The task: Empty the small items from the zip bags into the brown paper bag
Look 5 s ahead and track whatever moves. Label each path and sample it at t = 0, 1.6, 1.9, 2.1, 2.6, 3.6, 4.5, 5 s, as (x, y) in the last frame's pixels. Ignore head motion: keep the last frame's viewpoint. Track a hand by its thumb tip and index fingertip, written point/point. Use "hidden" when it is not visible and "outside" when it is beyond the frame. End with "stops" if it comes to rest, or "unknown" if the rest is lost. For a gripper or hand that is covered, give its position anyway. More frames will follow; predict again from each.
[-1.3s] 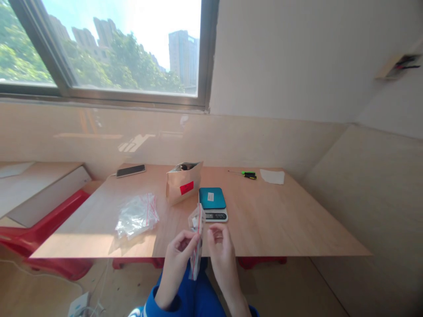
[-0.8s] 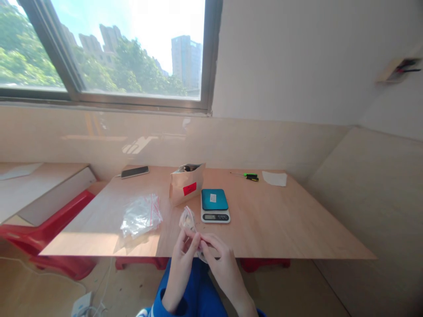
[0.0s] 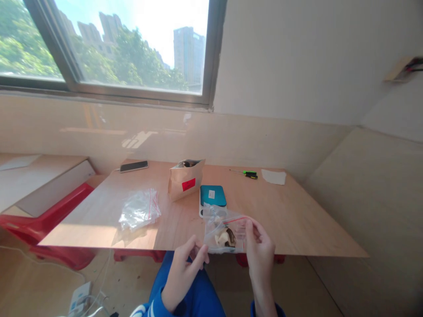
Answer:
clear zip bag: (225, 231) (193, 230) (188, 228) (185, 227) (177, 224) (190, 226) (185, 223) (148, 222)
handful of pale and dark dried slices: (225, 238) (209, 215) (207, 162) (192, 155) (188, 163) hidden hidden hidden
handful of brown dried slices: hidden (188, 232) (182, 229) (179, 227) (170, 223) (187, 225) (193, 213) (184, 159)
left hand: (205, 245)/(205, 260) (181, 222)/(193, 222) unknown
right hand: (249, 219)/(243, 220) (208, 221)/(211, 201) (208, 161)/(208, 159) (192, 157)/(193, 154) (191, 165)/(189, 165) (188, 242)/(183, 222) (198, 222)/(197, 211) (190, 164)/(187, 157)

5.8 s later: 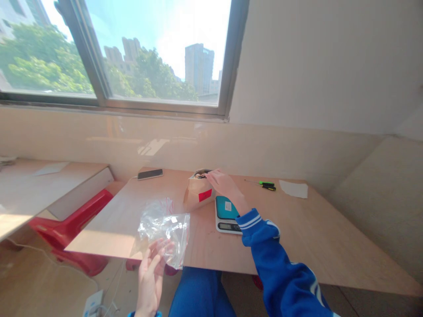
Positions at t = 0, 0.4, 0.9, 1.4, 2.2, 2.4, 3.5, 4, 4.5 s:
clear zip bag: (167, 238) (167, 238) (167, 236) (187, 235) (160, 209) (159, 215) stops
brown paper bag with red label: (200, 191) (200, 191) (200, 193) (203, 192) (203, 192) (203, 192) (199, 183) stops
handful of brown dried slices: (203, 173) (203, 174) (208, 179) (210, 179) (210, 179) (210, 179) hidden hidden hidden
left hand: (163, 249)/(160, 240) (162, 249)/(157, 240) (166, 249)/(158, 238) (183, 252)/(177, 236) (150, 216)/(150, 210) (147, 218)/(139, 213) unknown
right hand: (207, 176)/(205, 179) (205, 176)/(203, 179) (209, 178)/(207, 176) (195, 221)/(197, 214) (209, 191)/(210, 188) (217, 193)/(224, 184) (211, 178)/(217, 169) (218, 201)/(222, 194) (205, 232)/(199, 233)

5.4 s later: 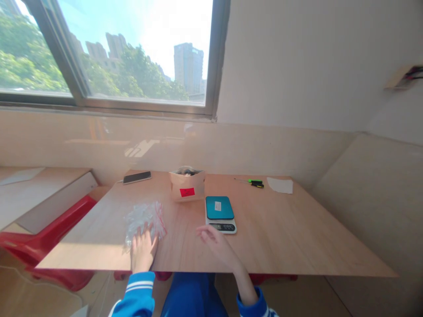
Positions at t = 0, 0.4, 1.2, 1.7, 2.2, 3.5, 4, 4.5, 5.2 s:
dark round dried slice: hidden hidden (204, 165) (246, 230) (220, 190) (220, 206) stops
right hand: (203, 228)/(196, 230) (185, 173)/(186, 173) (208, 169)/(206, 164) (247, 234)/(246, 233) (222, 191)/(221, 188) (247, 225)/(244, 224) (210, 180)/(205, 180) (186, 174)/(187, 174) (190, 178)/(185, 177)

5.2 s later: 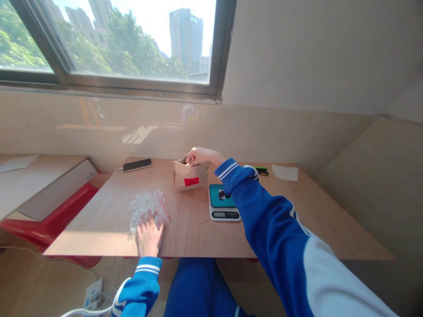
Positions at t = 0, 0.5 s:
small tan dried slice: (188, 163) (210, 149)
right hand: (193, 165)/(188, 164) (211, 154)/(210, 148)

